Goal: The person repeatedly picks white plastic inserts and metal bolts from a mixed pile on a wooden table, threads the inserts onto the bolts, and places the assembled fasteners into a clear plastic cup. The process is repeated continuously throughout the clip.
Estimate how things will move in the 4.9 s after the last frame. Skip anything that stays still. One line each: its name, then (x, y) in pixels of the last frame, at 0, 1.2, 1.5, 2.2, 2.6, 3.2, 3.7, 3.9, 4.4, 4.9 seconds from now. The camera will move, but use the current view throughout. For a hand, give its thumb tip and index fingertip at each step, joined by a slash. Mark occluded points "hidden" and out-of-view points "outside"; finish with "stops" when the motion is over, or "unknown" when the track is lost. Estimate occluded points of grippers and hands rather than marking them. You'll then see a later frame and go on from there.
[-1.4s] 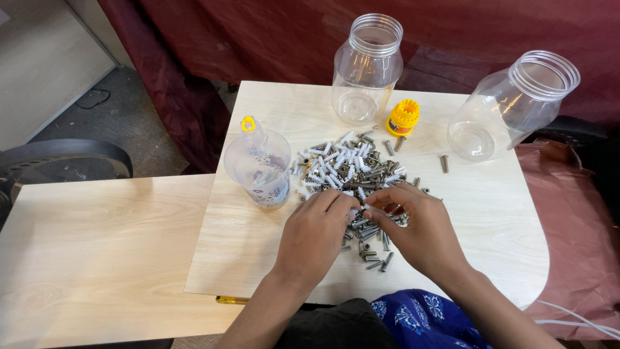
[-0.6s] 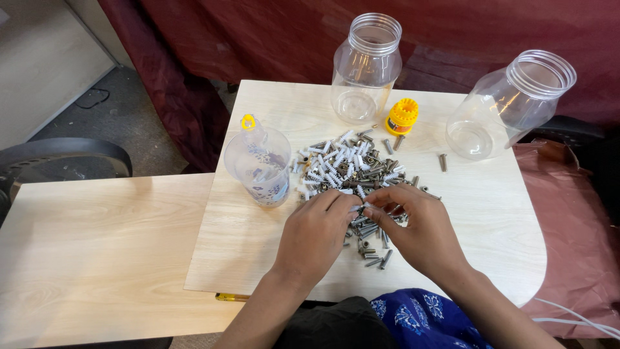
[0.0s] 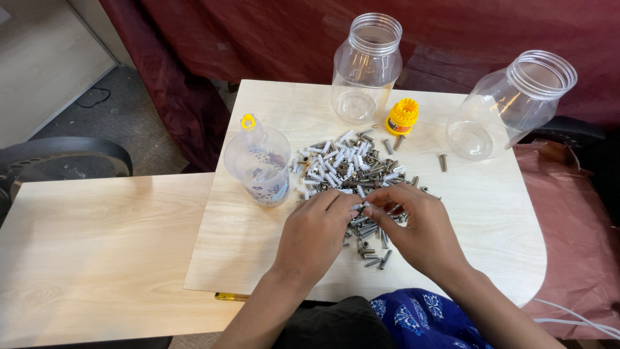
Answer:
white ribbed plastic insert: (366, 205) (372, 179) (357, 179) (302, 172) (285, 174) (265, 162) (264, 161) (264, 160) (263, 160) hidden
white ribbed plastic insert: (356, 207) (336, 194) (330, 190) (281, 169) (270, 171) hidden hidden hidden hidden hidden
left hand: (354, 215)/(357, 203) (356, 203)/(362, 183) (348, 201)/(347, 188) (288, 189)/(288, 174) (266, 188)/(268, 173) (248, 176)/(251, 162) (252, 177)/(256, 162) (251, 178)/(254, 159) (250, 178)/(251, 163) (275, 184)/(277, 162)
right hand: (368, 213)/(370, 201) (374, 189)/(371, 173) (360, 192)/(361, 174) (305, 184)/(304, 165) (284, 186)/(285, 173) (266, 170)/(267, 160) (271, 173)/(270, 163) (271, 172)/(268, 160) (267, 173)/(264, 163) (297, 173)/(287, 157)

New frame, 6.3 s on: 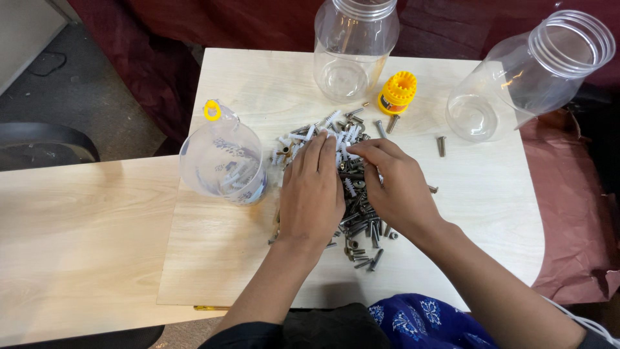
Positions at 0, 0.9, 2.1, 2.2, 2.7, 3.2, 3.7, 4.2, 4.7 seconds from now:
white ribbed plastic insert: hidden hidden (347, 186) (348, 188) (353, 189) (337, 189) (338, 202) (342, 197) (340, 185)
left hand: (333, 174)/(329, 138) (330, 167)/(338, 141) (358, 193)/(361, 190) (361, 191)/(362, 188) (363, 195)/(353, 187) (340, 196)/(348, 173) (356, 204)/(342, 192) (350, 202)/(344, 194) (341, 194)/(348, 168)
right hand: (366, 164)/(350, 148) (348, 160)/(345, 144) (374, 196)/(365, 192) (374, 197)/(370, 192) (379, 197)/(373, 190) (376, 204)/(368, 179) (371, 202)/(374, 187) (366, 207)/(385, 203) (366, 204)/(382, 197)

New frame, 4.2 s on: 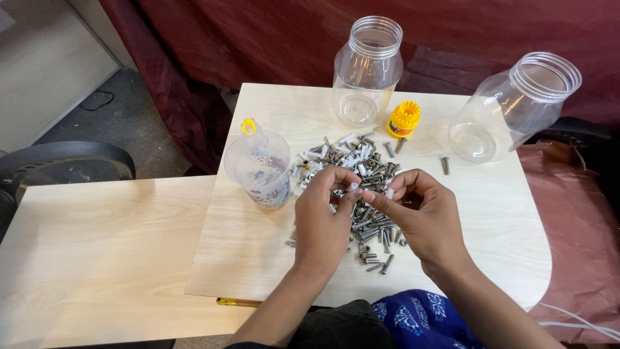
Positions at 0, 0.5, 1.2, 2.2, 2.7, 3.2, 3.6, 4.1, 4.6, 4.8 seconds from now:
white ribbed plastic insert: (389, 194) (391, 192) (384, 187) (375, 187) (383, 186) (380, 192) (379, 190) stops
left hand: (359, 191)/(354, 183) (352, 184)/(357, 162) (360, 185)/(356, 170) (361, 188)/(358, 172) (363, 189)/(353, 186) (367, 190)/(350, 190) (368, 190)/(355, 192) (367, 190)/(354, 193) (367, 191)/(354, 193) (363, 189)/(355, 187)
right hand: (372, 198)/(388, 195) (372, 196)/(386, 191) (373, 197)/(374, 178) (381, 189)/(372, 183) (380, 190)/(375, 182) (371, 199)/(372, 181) (374, 196)/(368, 183) (375, 196)/(368, 182) (372, 198)/(366, 184) (379, 194)/(374, 179)

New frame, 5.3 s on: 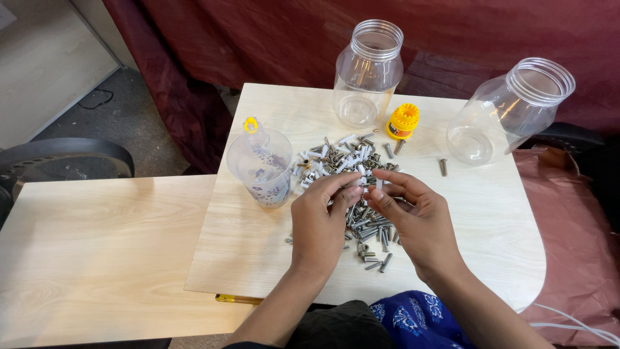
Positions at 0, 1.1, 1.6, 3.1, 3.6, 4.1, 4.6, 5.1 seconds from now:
white ribbed plastic insert: (356, 182) (352, 181) (356, 175) (359, 175) (374, 180) (375, 182) (376, 170) (417, 169)
white ribbed plastic insert: (379, 185) (384, 189) (387, 179) (386, 180) (398, 179) (395, 183) (406, 174) (458, 150)
left hand: (357, 191)/(357, 174) (365, 189)/(355, 172) (362, 182)/(356, 174) (362, 181)/(360, 175) (379, 187)/(375, 181) (380, 191)/(376, 180) (379, 174)/(384, 169) (406, 163)/(421, 161)
right hand: (374, 193)/(371, 172) (372, 196)/(379, 182) (377, 190)/(380, 173) (381, 188)/(379, 174) (393, 189)/(390, 173) (393, 190)/(389, 178) (411, 177)/(400, 171) (472, 143)/(447, 129)

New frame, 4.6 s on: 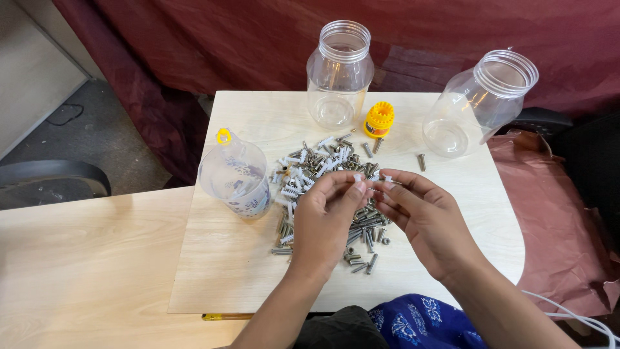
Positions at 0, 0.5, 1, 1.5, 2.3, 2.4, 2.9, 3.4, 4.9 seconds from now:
white ribbed plastic insert: (357, 178) (397, 178) (405, 176) (382, 153) (422, 165) (418, 157) (395, 128) (452, 153) (336, 176)
white ribbed plastic insert: (388, 179) (436, 154) (447, 163) (454, 149) (449, 159) (449, 153) (464, 128) (530, 127) (364, 169)
left hand: (361, 183)/(366, 177) (386, 172)/(400, 169) (393, 175)/(407, 170) (361, 152)/(394, 144) (410, 160)/(431, 156) (402, 154)/(423, 145) (379, 125)/(403, 109) (405, 156)/(440, 144) (342, 188)/(339, 177)
right hand: (393, 183)/(382, 176) (450, 146)/(425, 134) (457, 155)/(433, 145) (465, 136)/(441, 125) (457, 157)/(436, 143) (457, 148)/(434, 137) (469, 117)/(443, 103) (489, 116)/(465, 99) (378, 168)/(364, 165)

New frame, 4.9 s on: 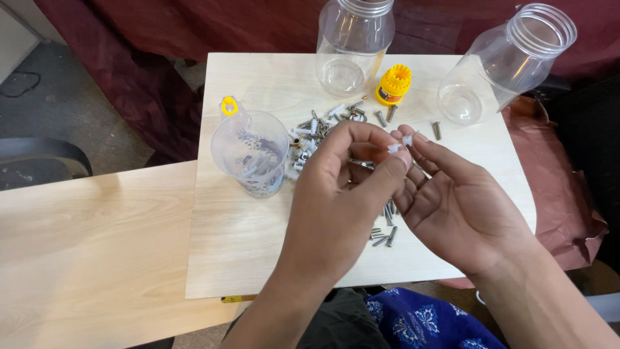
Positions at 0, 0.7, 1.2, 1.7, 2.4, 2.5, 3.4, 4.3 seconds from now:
white ribbed plastic insert: (394, 148) (245, 109) (262, 137) hidden hidden hidden hidden hidden
white ribbed plastic insert: (407, 141) (300, 106) (276, 135) (267, 133) hidden hidden hidden hidden
left hand: (404, 162)/(396, 149) (249, 114)/(246, 108) (266, 143)/(268, 130) (257, 137)/(264, 122) (256, 146)/(265, 127) (256, 145)/(265, 122) (377, 191)/(387, 167) (387, 205)/(389, 183)
right hand: (424, 139)/(405, 136) (299, 114)/(303, 101) (286, 145)/(286, 131) (278, 143)/(278, 126) (281, 146)/(273, 127) (283, 149)/(272, 125) (391, 184)/(390, 165) (416, 206)/(414, 183)

